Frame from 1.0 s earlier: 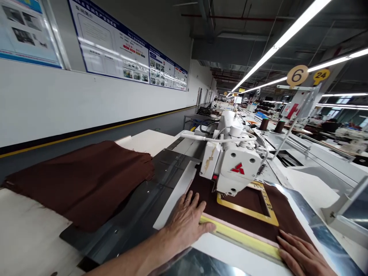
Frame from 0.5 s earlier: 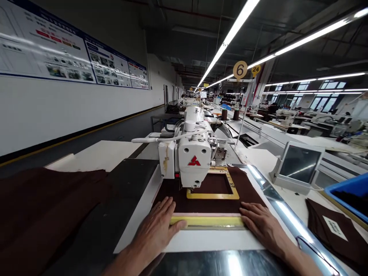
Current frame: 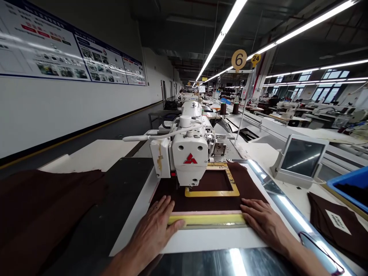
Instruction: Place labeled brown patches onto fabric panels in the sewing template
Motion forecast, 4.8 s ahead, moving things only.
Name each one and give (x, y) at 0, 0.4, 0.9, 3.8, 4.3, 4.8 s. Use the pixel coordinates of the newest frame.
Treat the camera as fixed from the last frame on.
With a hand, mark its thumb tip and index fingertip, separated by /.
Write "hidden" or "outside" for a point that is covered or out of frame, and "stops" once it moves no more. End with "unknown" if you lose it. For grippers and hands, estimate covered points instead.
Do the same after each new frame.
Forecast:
brown patch with white label: (338, 222) (338, 222) (338, 222) (367, 208) hidden hidden
right hand: (246, 216)/(239, 207) (247, 217)/(239, 207) (247, 218)/(240, 207) outside unknown

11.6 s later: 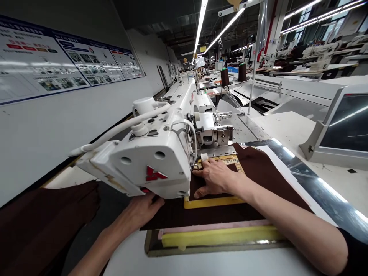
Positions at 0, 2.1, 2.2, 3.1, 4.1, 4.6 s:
brown patch with white label: (202, 186) (209, 190) (207, 191) (209, 203) (213, 224) (210, 226)
large brown fabric panel: (221, 192) (215, 195) (211, 196) (213, 211) (213, 230) (214, 230)
right hand: (195, 199)/(194, 173) (195, 195)/(194, 174) (194, 195)/(194, 175) (190, 218)/(196, 188) (193, 250)/(192, 199) (188, 247)/(191, 200)

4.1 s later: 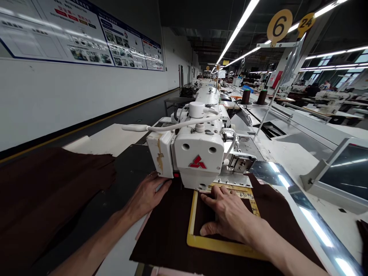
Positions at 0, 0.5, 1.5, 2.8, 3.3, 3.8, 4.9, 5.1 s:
left hand: (170, 182)/(171, 185) (196, 212)/(200, 206) (213, 220)/(213, 202) (220, 274)/(225, 212) (226, 267)/(226, 212) unknown
right hand: (200, 235)/(202, 194) (197, 230)/(200, 194) (218, 213)/(217, 197) (234, 226)/(235, 202) (233, 227)/(229, 206) (233, 230)/(228, 206) (230, 228)/(225, 206) (229, 228)/(224, 206)

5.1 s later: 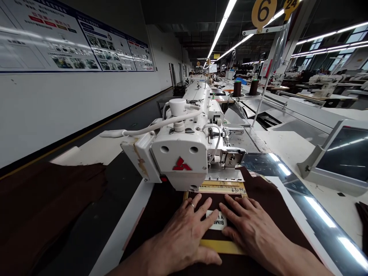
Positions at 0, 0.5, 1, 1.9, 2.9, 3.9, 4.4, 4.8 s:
brown patch with white label: (216, 219) (207, 219) (198, 219) (181, 217) (163, 217) (164, 214) stops
large brown fabric panel: (214, 226) (206, 226) (196, 225) (176, 222) (157, 222) stops
left hand: (221, 269)/(220, 212) (211, 273)/(212, 211) (205, 271)/(204, 208) (195, 265)/(198, 205) (180, 233)/(189, 205) (184, 208)/(193, 198) (188, 208)/(195, 194) (187, 219)/(194, 199)
right hand: (226, 227)/(220, 205) (216, 227)/(212, 205) (206, 227)/(203, 204) (195, 227)/(196, 204) (185, 225)/(186, 209) (186, 240)/(186, 224) (199, 229)/(192, 224) (193, 248)/(191, 237)

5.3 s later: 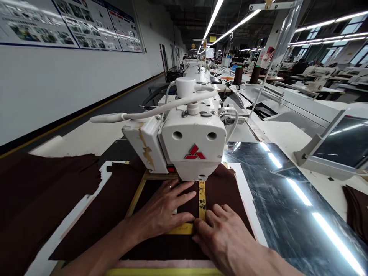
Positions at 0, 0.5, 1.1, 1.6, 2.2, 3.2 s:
brown patch with white label: (168, 202) (169, 203) (168, 202) (170, 196) (170, 188) (173, 179)
large brown fabric panel: (161, 209) (162, 209) (163, 208) (163, 203) (166, 191) (175, 177)
left hand: (188, 215)/(198, 196) (189, 217)/(197, 201) (189, 215)/(198, 200) (189, 209)/(198, 195) (186, 208)/(195, 201) (187, 192)/(195, 183)
right hand: (196, 234)/(202, 231) (195, 233)/(202, 230) (197, 229)/(204, 229) (199, 222)/(204, 223) (205, 205)/(203, 207) (211, 205)/(210, 204)

